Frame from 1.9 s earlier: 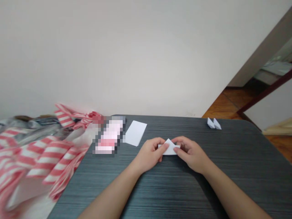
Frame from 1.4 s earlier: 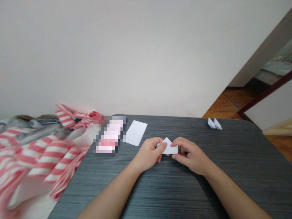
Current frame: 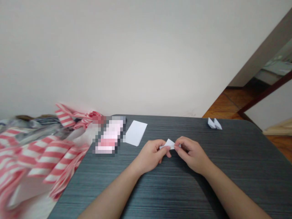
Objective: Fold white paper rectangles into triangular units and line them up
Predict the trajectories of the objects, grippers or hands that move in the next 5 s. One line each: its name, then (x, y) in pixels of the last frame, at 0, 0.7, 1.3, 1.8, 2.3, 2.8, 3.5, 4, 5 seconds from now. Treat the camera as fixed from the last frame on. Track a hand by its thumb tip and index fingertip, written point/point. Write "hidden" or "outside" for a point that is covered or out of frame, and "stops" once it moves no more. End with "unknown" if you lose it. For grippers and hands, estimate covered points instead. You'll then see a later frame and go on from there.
right hand: (176, 148)/(175, 150) (174, 149)/(174, 149) (175, 148)/(177, 154) (173, 150)/(176, 157) (174, 150)/(176, 157) (173, 151)/(175, 159) (174, 150)/(176, 158) (175, 148)/(178, 156) (176, 146)/(179, 154)

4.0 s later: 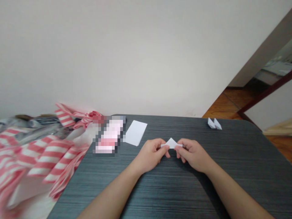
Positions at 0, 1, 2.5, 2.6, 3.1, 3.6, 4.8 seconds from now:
left hand: (170, 146)/(168, 155) (169, 144)/(167, 151) (171, 148)/(171, 158) (171, 149)/(171, 158) (168, 144)/(167, 153) (170, 147)/(169, 143) (169, 146)/(170, 149)
right hand: (175, 148)/(178, 156) (177, 146)/(179, 154) (174, 150)/(176, 156) (175, 149)/(177, 156) (177, 145)/(180, 153) (176, 147)/(179, 154) (177, 146)/(179, 146)

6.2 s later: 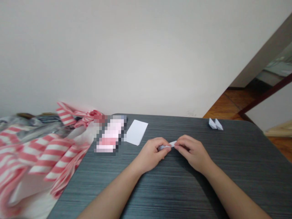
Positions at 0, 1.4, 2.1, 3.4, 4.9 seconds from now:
left hand: (170, 149)/(172, 151) (169, 148)/(172, 151) (171, 150)/(172, 145) (172, 150)/(173, 151) (171, 147)/(172, 154)

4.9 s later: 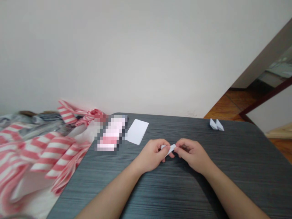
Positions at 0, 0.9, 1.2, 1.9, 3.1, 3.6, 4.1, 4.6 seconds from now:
left hand: (172, 147)/(173, 154) (172, 147)/(172, 155) (173, 149)/(172, 156) (172, 150)/(172, 156) (172, 150)/(173, 156) (171, 150)/(173, 157) (172, 149)/(173, 157) (170, 148)/(173, 142)

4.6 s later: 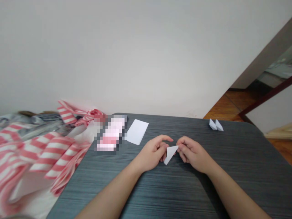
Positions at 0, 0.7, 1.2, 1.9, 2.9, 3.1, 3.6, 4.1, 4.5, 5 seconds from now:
folded white paper piece: (170, 153) (179, 152) (174, 143) (170, 145) (169, 144) (169, 144) (169, 144) (169, 145) stops
left hand: (169, 148)/(173, 143) (172, 152)/(172, 155) (169, 147)/(169, 149) (170, 147)/(172, 147) (169, 146)/(169, 144) (169, 146)/(169, 145) (169, 145)/(172, 147) (171, 146)/(173, 149) (172, 151)/(173, 150) (172, 148)/(175, 151)
right hand: (178, 145)/(178, 150) (175, 151)/(174, 156) (181, 141)/(181, 147) (178, 145)/(178, 151) (179, 146)/(178, 143) (179, 146)/(177, 143) (179, 147)/(176, 146) stops

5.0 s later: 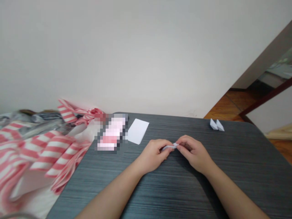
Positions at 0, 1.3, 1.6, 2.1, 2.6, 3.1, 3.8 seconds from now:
left hand: (172, 148)/(176, 151) (171, 148)/(174, 151) (171, 148)/(174, 152) (172, 150)/(175, 151) (171, 149)/(174, 151) (170, 147)/(172, 150) (172, 148)/(170, 146)
right hand: (178, 147)/(176, 147) (177, 148)/(176, 150) (177, 145)/(177, 151) (177, 145)/(176, 150) (176, 146)/(175, 152) (175, 149)/(175, 151) (176, 150)/(177, 155)

